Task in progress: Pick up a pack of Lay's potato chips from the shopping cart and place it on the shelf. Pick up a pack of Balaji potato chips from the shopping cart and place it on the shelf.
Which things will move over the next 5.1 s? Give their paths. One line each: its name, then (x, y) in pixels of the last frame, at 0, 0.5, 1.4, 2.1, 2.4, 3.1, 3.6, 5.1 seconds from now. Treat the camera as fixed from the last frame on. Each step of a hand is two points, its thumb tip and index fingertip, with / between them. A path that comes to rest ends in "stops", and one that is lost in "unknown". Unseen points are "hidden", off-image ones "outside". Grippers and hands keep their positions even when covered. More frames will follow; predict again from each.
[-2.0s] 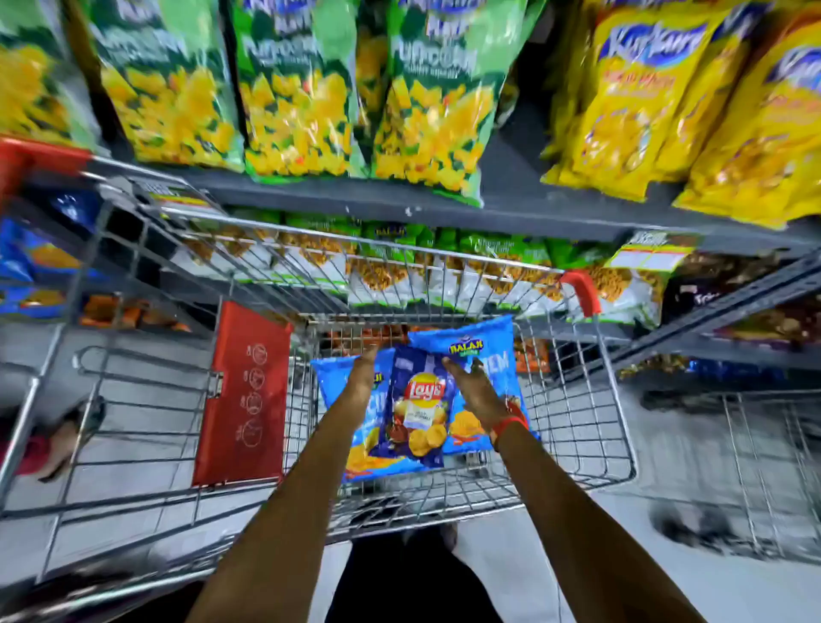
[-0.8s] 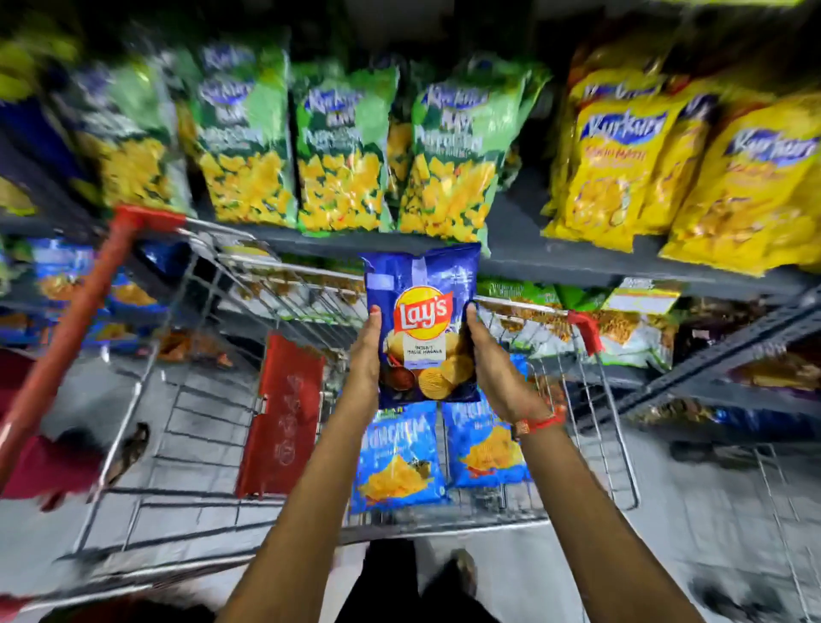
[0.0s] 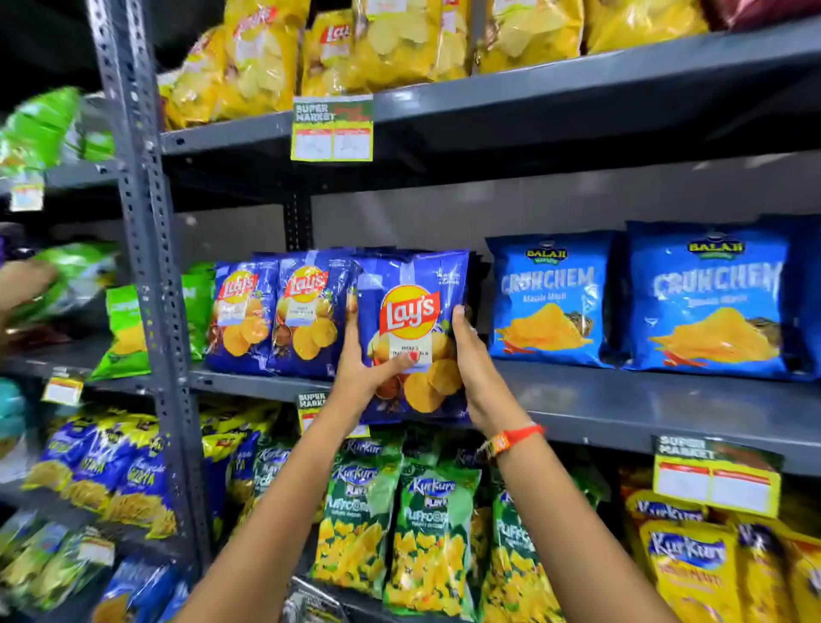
dark blue Lay's chips pack: (412, 337) (406, 312) hidden hidden hidden hidden (409, 314) (409, 314)
blue Balaji Crunchem chips pack: outside outside outside outside outside outside (524, 497) (549, 309)
left hand: (410, 361)/(371, 311) (411, 331)/(376, 298) (424, 528)/(421, 500) unknown
right hand: (451, 307)/(440, 313) (436, 291)/(425, 301) (500, 573)/(495, 552) outside outside outside (583, 468)/(571, 472) (594, 361)/(611, 343)

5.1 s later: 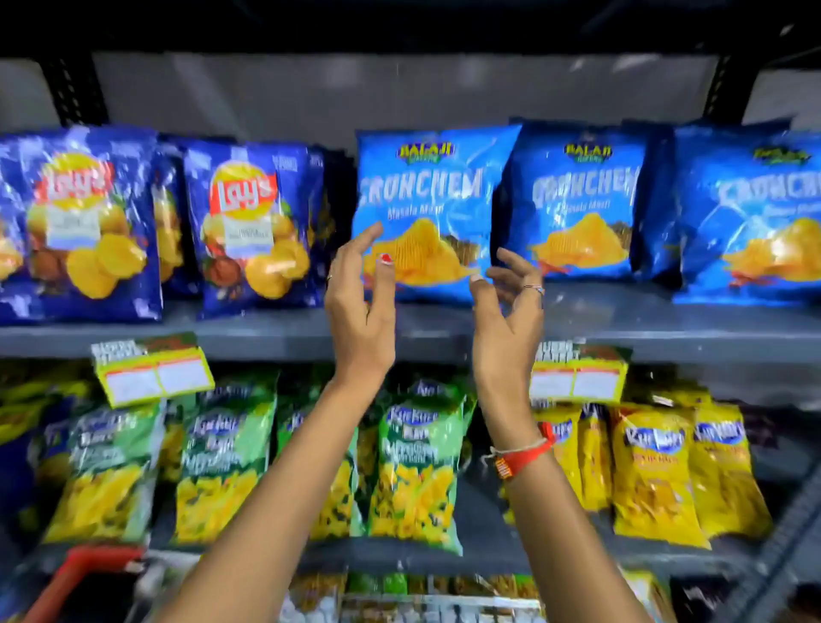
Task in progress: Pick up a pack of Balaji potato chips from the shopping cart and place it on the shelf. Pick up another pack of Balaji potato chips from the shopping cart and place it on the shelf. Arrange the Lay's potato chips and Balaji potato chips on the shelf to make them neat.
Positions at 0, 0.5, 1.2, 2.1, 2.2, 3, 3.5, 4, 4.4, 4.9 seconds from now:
blue Balaji Crunchem chips pack: outside outside outside (589, 434) (623, 369) (588, 215) stops
left hand: (380, 254)/(383, 220) outside outside (508, 444)/(520, 424) (535, 370)/(549, 349) (571, 200)/(550, 196) (512, 191)/(505, 161) (209, 242)/(191, 242) (247, 280)/(229, 255) (227, 277)/(203, 238)
right hand: (478, 272)/(495, 250) outside outside (660, 469)/(658, 439) (690, 398)/(694, 370) (639, 208)/(652, 215) (591, 203)/(615, 176) (312, 251)/(335, 232) (278, 265)/(306, 231) (265, 268)/(293, 226)

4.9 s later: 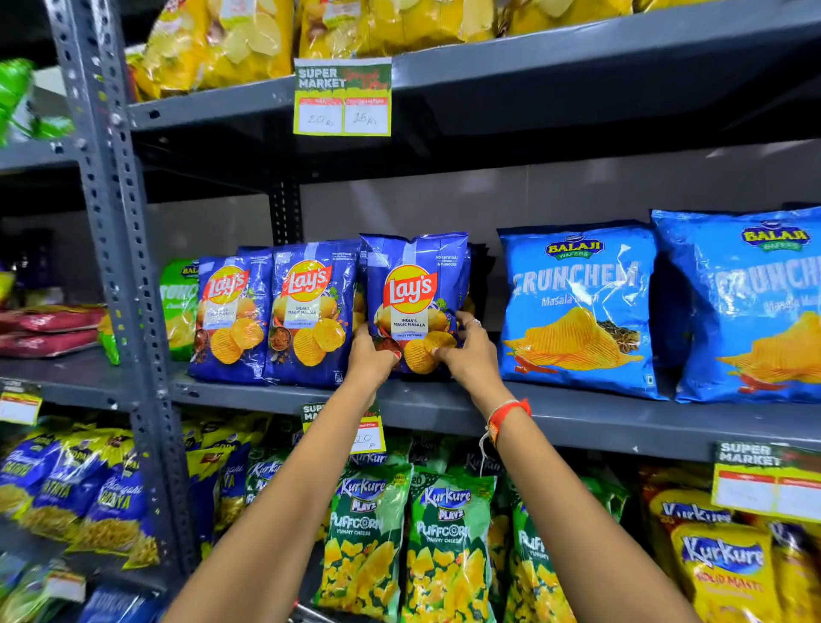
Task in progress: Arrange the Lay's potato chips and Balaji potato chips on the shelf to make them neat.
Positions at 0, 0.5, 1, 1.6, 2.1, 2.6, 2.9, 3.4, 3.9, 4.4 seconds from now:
blue Balaji Crunchem chips pack: (579, 310) (579, 310) (579, 310) (579, 310) (572, 306) (561, 291) stops
left hand: (400, 355)/(381, 322) (408, 335)/(361, 295) (399, 340)/(359, 299) (410, 329)/(388, 292) (554, 325)/(533, 322) (547, 342)/(520, 305) (548, 348)/(506, 305) (650, 301)/(618, 282) (744, 364)/(685, 300) (722, 360)/(669, 300)
right hand: (432, 349)/(452, 313) (447, 329)/(462, 300) (433, 329)/(440, 315) (477, 314)/(476, 295) (592, 336)/(650, 311) (591, 343)/(617, 306) (593, 345)/(621, 308) (812, 289)/outside (806, 346)/outside (806, 345)/outside

